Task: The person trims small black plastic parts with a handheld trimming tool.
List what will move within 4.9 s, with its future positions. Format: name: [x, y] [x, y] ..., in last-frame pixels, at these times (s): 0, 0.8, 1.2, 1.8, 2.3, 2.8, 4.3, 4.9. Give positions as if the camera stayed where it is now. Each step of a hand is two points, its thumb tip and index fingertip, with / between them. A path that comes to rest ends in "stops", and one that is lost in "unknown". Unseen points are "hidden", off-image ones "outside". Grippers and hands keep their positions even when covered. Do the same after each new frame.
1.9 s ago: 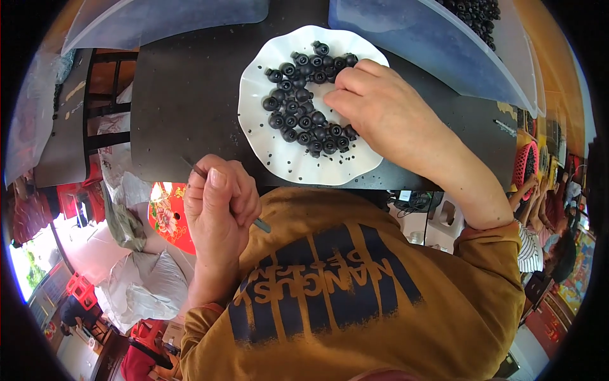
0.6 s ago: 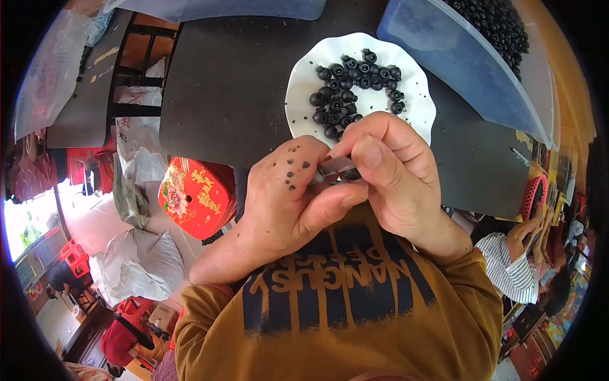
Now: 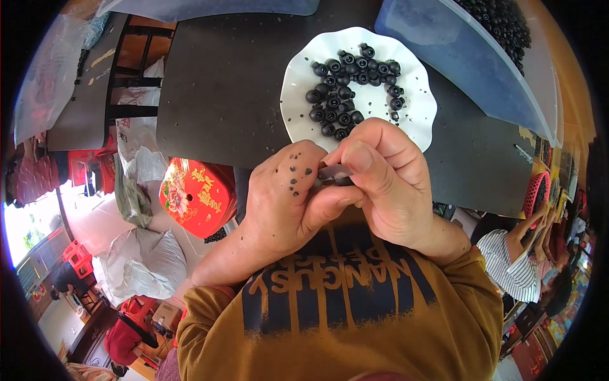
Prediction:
small trimming knife with grey-green handle: [328, 173] [317, 179] [325, 180] [345, 175] [321, 170] [306, 184] [307, 185] [324, 189]
round black plastic part: [343, 178] [333, 177] [341, 183] [359, 173] [371, 161] [387, 21] hidden hidden
round black plastic part: hidden hidden hidden hidden hidden hidden [362, 106] [386, 158]
left hand: [363, 203]/[328, 171] [358, 208]/[307, 170] [363, 210]/[317, 169] [377, 191]/[334, 166] [352, 194]/[324, 181] [335, 193]/[320, 196] [331, 185]/[316, 194] [359, 199]/[340, 193]
right hand: [358, 152]/[345, 166] [354, 156]/[335, 164] [362, 159]/[343, 165] [380, 150]/[362, 161] [391, 138]/[370, 156] outside/[384, 14] [369, 117]/[370, 101] [414, 157]/[364, 144]

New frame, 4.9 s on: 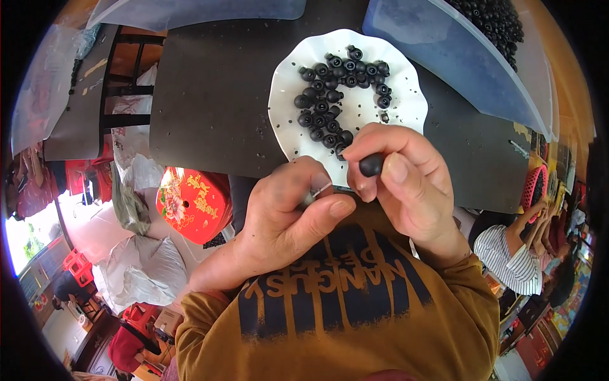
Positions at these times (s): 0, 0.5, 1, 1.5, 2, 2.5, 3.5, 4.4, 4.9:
small trimming knife with grey-green handle: [312, 196] [327, 187] [325, 189] [333, 190] [334, 189] [338, 193] [267, 193] [291, 186] [288, 173]
round black plastic part: [371, 165] [351, 191] [343, 190] [345, 191] [347, 186] [349, 191] hidden hidden hidden
round black plastic part: hidden hidden hidden hidden hidden hidden hidden [360, 145] [334, 176]
left hand: [347, 206]/[328, 200] [368, 214]/[337, 187] [362, 216]/[330, 182] [359, 206]/[326, 182] [363, 203]/[329, 182] [365, 210]/[327, 183] [296, 189]/[286, 198] [322, 185]/[309, 191] [314, 173]/[312, 181]
right hand: [399, 163]/[349, 151] [370, 190]/[334, 178] [369, 195]/[322, 176] [359, 197]/[329, 176] [361, 193]/[332, 174] [362, 198]/[335, 175] unknown

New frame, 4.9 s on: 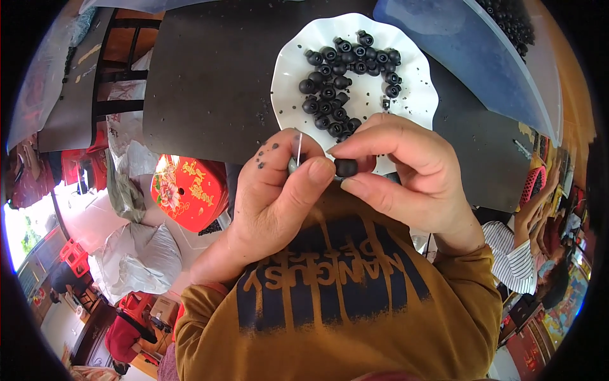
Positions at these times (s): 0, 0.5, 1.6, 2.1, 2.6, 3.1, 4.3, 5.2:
small trimming knife with grey-green handle: [294, 162] [297, 168] [339, 187] [346, 186] [342, 191] [342, 189] [342, 189] [334, 192]
round black plastic part: [344, 168] [370, 152] [365, 190] [359, 188] [356, 193] [354, 189] [351, 187] [407, 98]
left hand: [323, 163]/[319, 172] [330, 172]/[326, 177] [374, 212]/[341, 184] [371, 208]/[335, 181] [371, 215]/[333, 176] [369, 208]/[331, 179] [370, 210]/[329, 181] [355, 205]/[339, 204]
right hand: [359, 187]/[345, 159] [375, 174]/[357, 143] [387, 187]/[354, 175] [380, 180]/[354, 177] [374, 186]/[352, 184] [378, 188]/[353, 179] [376, 181]/[354, 175] [432, 75]/[395, 80]

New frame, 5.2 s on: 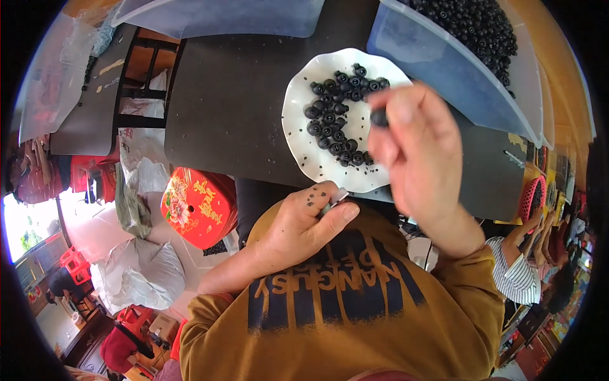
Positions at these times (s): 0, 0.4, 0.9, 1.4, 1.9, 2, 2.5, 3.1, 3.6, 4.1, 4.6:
small trimming knife with grey-green handle: [333, 200] [283, 203] [317, 190] [335, 192] [327, 209] [322, 207] [353, 209] [311, 177] [313, 191] [331, 194] [337, 194]
round black plastic part: [380, 117] [320, 161] [326, 191] [336, 183] hidden hidden hidden hidden hidden hidden hidden
round black plastic part: [377, 138] [377, 138] [377, 138] [377, 138] [377, 138] [377, 138] [377, 134] [369, 171] [354, 177] [360, 189] [356, 192]
left hand: [351, 210]/[338, 212] [314, 210]/[298, 202] [349, 214]/[316, 186] [358, 206]/[324, 187] [346, 223]/[332, 215] [342, 219]/[328, 213] [370, 224]/[351, 217] [338, 190]/[325, 194] [348, 197]/[337, 191] [363, 214]/[343, 196] [371, 221]/[341, 194]
right hand: [395, 99]/[372, 105] [348, 98]/[309, 137] [341, 162]/[323, 176] [352, 157]/[335, 169] unknown

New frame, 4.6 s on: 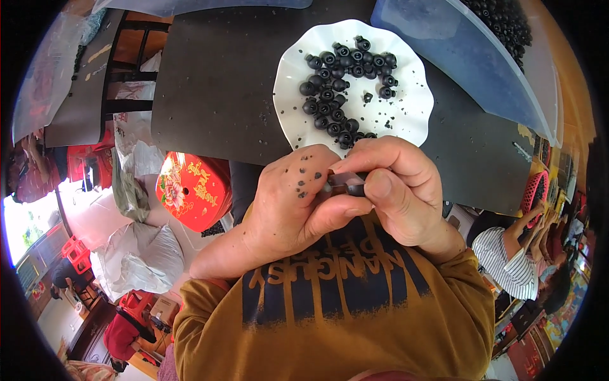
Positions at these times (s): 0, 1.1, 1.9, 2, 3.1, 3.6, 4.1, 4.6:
small trimming knife with grey-green handle: [335, 184] [334, 180] [295, 182] [299, 184] [331, 186] [330, 190] [333, 191] [318, 200]
round black plastic part: [357, 185] [345, 182] [343, 192] [344, 192] [340, 186] [335, 184] [334, 182] hidden
left hand: [373, 219]/[340, 183] [363, 206]/[326, 171] [303, 208]/[310, 194] [311, 205]/[313, 194] [363, 221]/[323, 177] [359, 219]/[319, 180] [360, 208]/[318, 172] [343, 220]/[320, 205]
right hand: [381, 184]/[344, 172] [364, 184]/[339, 172] [371, 195]/[345, 176] [370, 195]/[345, 175] [363, 172]/[342, 169] [362, 177]/[345, 177] [363, 171]/[347, 173] unknown

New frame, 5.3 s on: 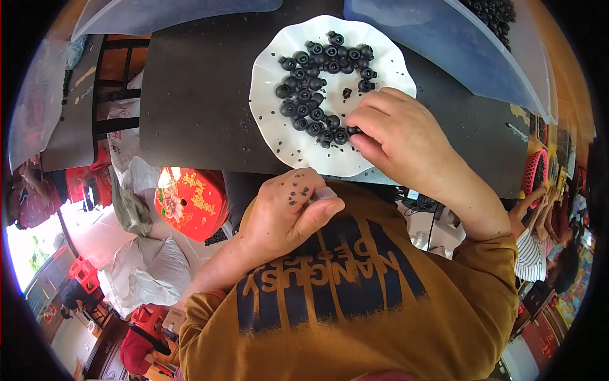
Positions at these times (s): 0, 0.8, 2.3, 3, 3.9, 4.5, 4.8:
small trimming knife with grey-green handle: [319, 196] [306, 178] [326, 192] hidden [277, 161] [283, 165] [279, 167]
round black plastic part: [354, 130] [333, 175] [322, 182] hidden hidden hidden hidden
round black plastic part: [341, 136] [341, 136] [341, 136] [341, 136] [342, 131] [334, 168] [329, 170]
left hand: [341, 205]/[322, 202] [347, 209]/[313, 179] [354, 203]/[309, 176] [241, 186]/[270, 195] [280, 172]/[292, 182] [309, 165]/[314, 167] [296, 160]/[319, 152]
right hand: [365, 138]/[362, 126] [350, 169]/[326, 161] [345, 172]/[323, 168] unknown

